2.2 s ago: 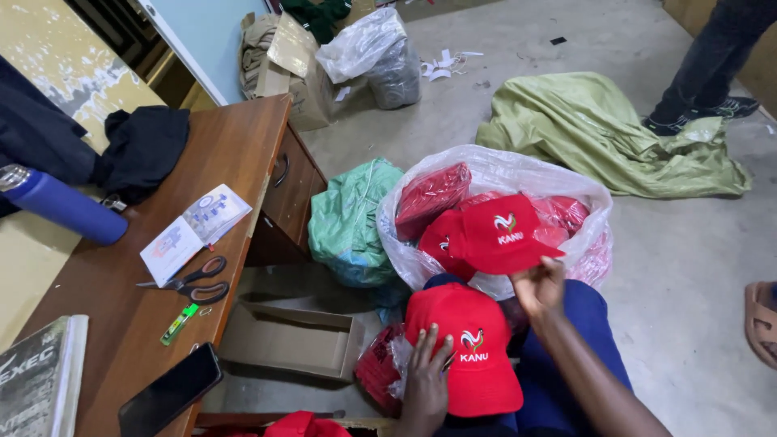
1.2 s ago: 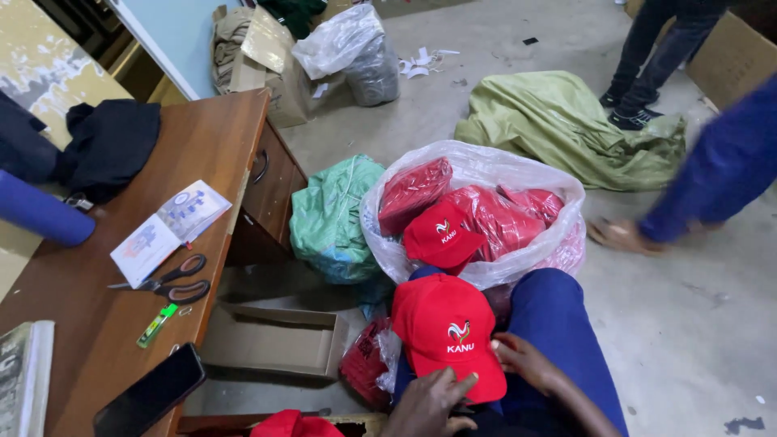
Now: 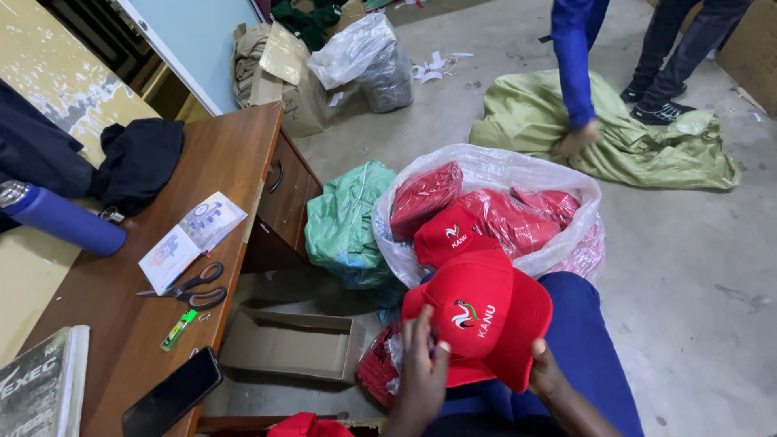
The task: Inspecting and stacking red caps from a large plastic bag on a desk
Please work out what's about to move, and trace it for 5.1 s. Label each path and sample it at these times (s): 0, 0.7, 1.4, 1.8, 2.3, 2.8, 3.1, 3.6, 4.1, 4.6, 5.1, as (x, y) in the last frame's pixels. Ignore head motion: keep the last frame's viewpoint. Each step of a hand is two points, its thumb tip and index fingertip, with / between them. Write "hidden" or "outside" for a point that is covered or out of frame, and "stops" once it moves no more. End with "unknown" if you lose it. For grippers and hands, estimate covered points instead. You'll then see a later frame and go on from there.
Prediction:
red KANU cap: (478, 316) (465, 337) (465, 338) (464, 340) stops
left hand: (444, 343)/(435, 307) (433, 359)/(434, 331) (432, 353)/(441, 335) (433, 357)/(435, 333) (433, 359)/(439, 339) (432, 361)/(438, 343) (430, 362)/(430, 340) stops
right hand: (540, 345)/(504, 313) (522, 338)/(484, 323) (518, 340)/(480, 328) (510, 350)/(480, 326) (503, 357)/(469, 322) (506, 360)/(475, 325) (507, 359)/(478, 326) (504, 359)/(477, 324) (501, 363)/(473, 326) (502, 364)/(470, 328) (505, 356)/(475, 327)

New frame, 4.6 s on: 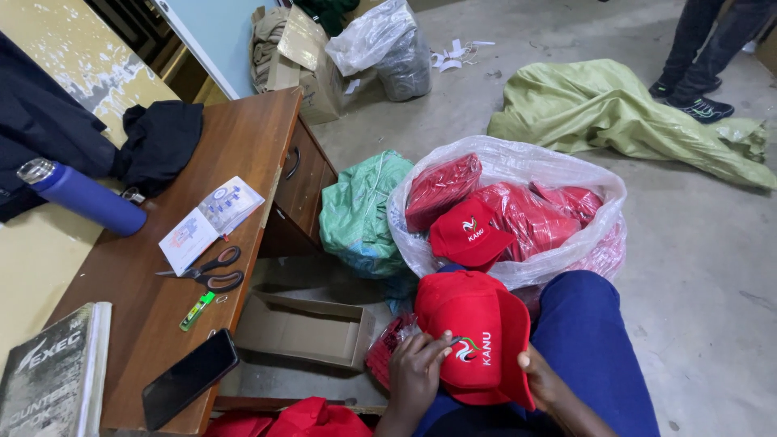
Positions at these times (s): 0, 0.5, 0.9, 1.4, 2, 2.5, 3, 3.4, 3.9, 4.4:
small purple thread snips: (448, 344) (446, 340) (445, 347) (448, 346) (449, 343) (450, 346) (450, 347) (448, 341) (467, 351) (468, 348)
left hand: (447, 350)/(451, 334) (445, 349)/(447, 329) (445, 352)/(447, 332) (450, 351)/(450, 329) (447, 350)/(448, 332) (448, 351)/(449, 332) (451, 350)/(452, 332) (446, 347)/(449, 330) (465, 357)/(465, 337) (464, 354)/(466, 337)
right hand: (521, 358)/(487, 321) (524, 350)/(491, 320) (525, 349)/(491, 319) (520, 355)/(485, 315) (524, 352)/(492, 317) (524, 351)/(491, 316) (524, 353)/(492, 321) (521, 346)/(486, 316) (512, 345)/(484, 318) (509, 346)/(481, 324)

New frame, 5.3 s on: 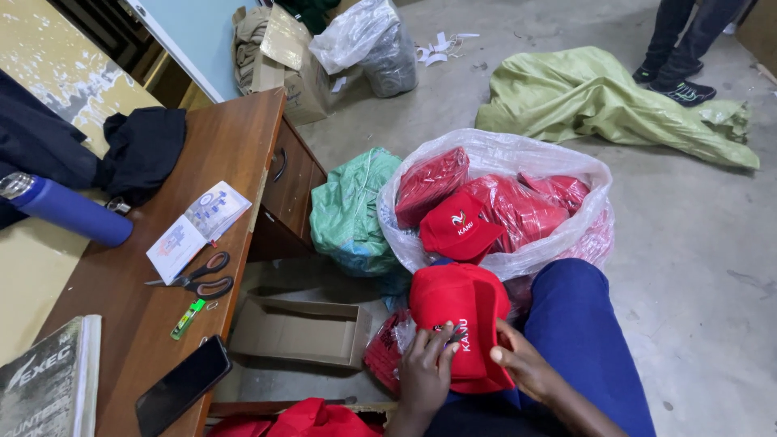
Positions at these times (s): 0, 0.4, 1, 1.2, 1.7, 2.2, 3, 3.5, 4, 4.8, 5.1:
red KANU cap: (461, 325) (459, 324) (459, 325) (459, 327) (460, 323) (460, 325) (463, 325) (461, 319) (464, 321) (468, 318) (485, 297)
small purple thread snips: (452, 337) (459, 345) (458, 342) (457, 344) (463, 350) (462, 348) (462, 343) (449, 372) hidden hidden hidden
left hand: (453, 344)/(451, 323) (459, 352)/(457, 332) (455, 351)/(458, 333) (454, 350)/(460, 333) (459, 358)/(459, 340) (461, 356)/(462, 339) (460, 352)/(464, 338) (454, 381)/(464, 367) (429, 339)/(440, 315) (428, 336)/(429, 314) (439, 343)/(427, 316)
right hand: (494, 349)/(469, 317) (495, 340)/(470, 319) (495, 344)/(470, 322) (496, 344)/(470, 321) (495, 327)/(472, 307) (493, 327)/(470, 314) (496, 324)/(469, 313) (500, 324)/(474, 303) (501, 339)/(477, 306) (495, 333)/(478, 305) (544, 300)/(523, 287)

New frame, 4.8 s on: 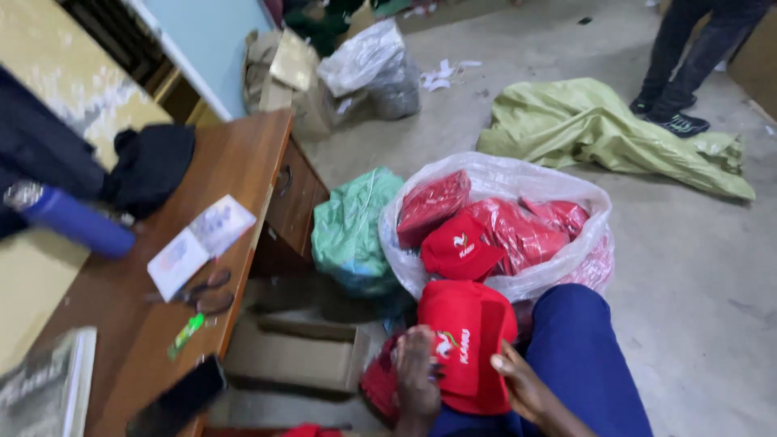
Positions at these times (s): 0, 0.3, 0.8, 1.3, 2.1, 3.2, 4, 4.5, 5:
red KANU cap: (469, 341) (485, 320) (478, 240) (461, 235) (460, 240) (457, 245) (455, 250) (466, 241) (449, 256)
small purple thread snips: hidden hidden (466, 387) (459, 374) (458, 285) hidden (427, 299) (460, 325) (458, 320)
left hand: (429, 360)/(429, 338) (439, 367)/(427, 340) (453, 395)/(456, 360) (459, 366)/(454, 359) (465, 277)/(460, 268) (465, 280)/(467, 284) (441, 283)/(450, 288) (474, 315)/(471, 333) (471, 313)/(451, 279)
right hand: (496, 356)/(478, 327) (544, 322)/(522, 309) (528, 244)/(508, 233) (494, 237)/(482, 230) (514, 248)/(492, 237) (516, 249)/(493, 243) (516, 253)/(489, 244) (526, 250)/(508, 242) (464, 286)/(466, 270)

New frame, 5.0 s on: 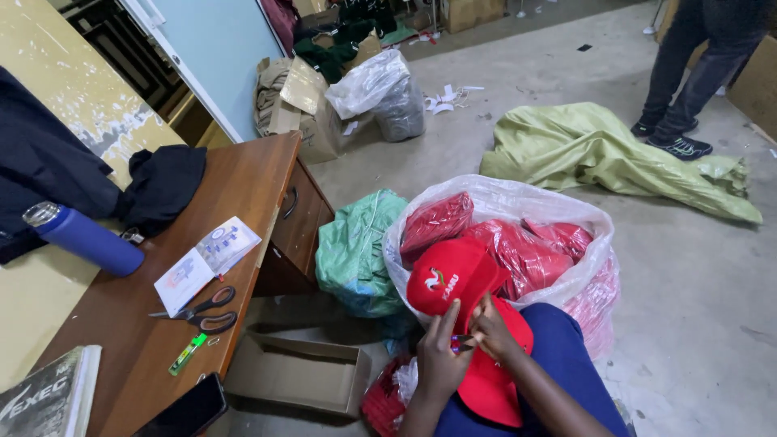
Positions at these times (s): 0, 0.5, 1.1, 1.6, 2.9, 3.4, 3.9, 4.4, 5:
red KANU cap: (454, 279) (423, 285) (446, 299) (453, 269) (462, 270) stops
red KANU cap: (493, 370) (493, 370) (493, 370) (493, 370) (479, 357) (471, 388) (465, 389) (460, 393) (447, 394)
small purple thread snips: (460, 345) (402, 343) (453, 372) (462, 337) hidden hidden hidden hidden (438, 386)
left hand: (474, 338)/(455, 303) (400, 327)/(402, 326) (444, 354)/(439, 337) (454, 319)/(450, 301) (447, 323)/(439, 316) (367, 366)/(373, 371) (349, 361)/(350, 358) (460, 366)/(459, 366) (456, 369)/(456, 365)
right hand: (468, 310)/(470, 294) (468, 296)/(484, 282) (483, 298)/(442, 314) (515, 265)/(472, 259) (494, 303)/(487, 311) (476, 322)/(482, 334) (486, 312)/(475, 322) (473, 319)/(458, 327) (437, 370)/(433, 357)

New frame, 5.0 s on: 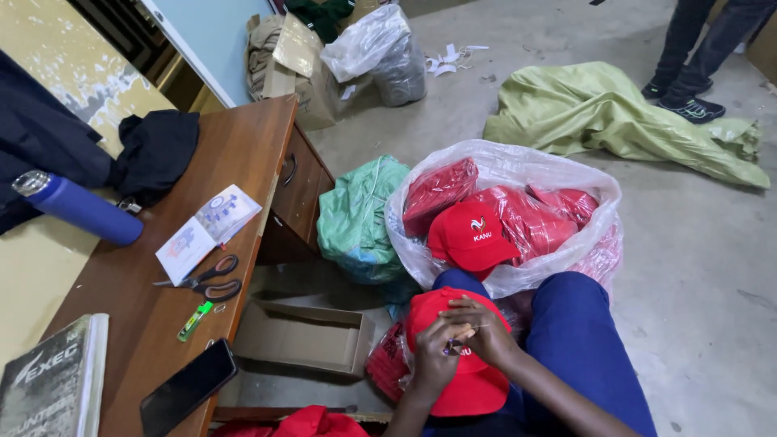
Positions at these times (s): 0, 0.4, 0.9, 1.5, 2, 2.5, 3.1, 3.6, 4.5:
red KANU cap: (459, 353) (459, 353) (459, 347) (460, 345) (457, 343) (461, 343) (446, 285) (485, 312) (483, 324)
small purple thread snips: (452, 347) (431, 329) (438, 334) (446, 333) (443, 329) (454, 368) hidden hidden (437, 329)
left hand: (469, 331)/(470, 327) (454, 320)/(443, 298) (438, 342)/(434, 319) (442, 342)/(441, 320) (442, 335)/(442, 317) (462, 425)/(465, 341) (433, 325)/(435, 317) (481, 351)/(488, 318) (447, 331)/(450, 306)
right hand: (448, 332)/(444, 320) (451, 330)/(445, 319) (453, 315)/(452, 317) (456, 313)/(453, 315) (462, 307)/(459, 313) (502, 308)/(494, 297) (516, 304)/(508, 302) (518, 342)/(501, 306) (530, 356)/(498, 325)

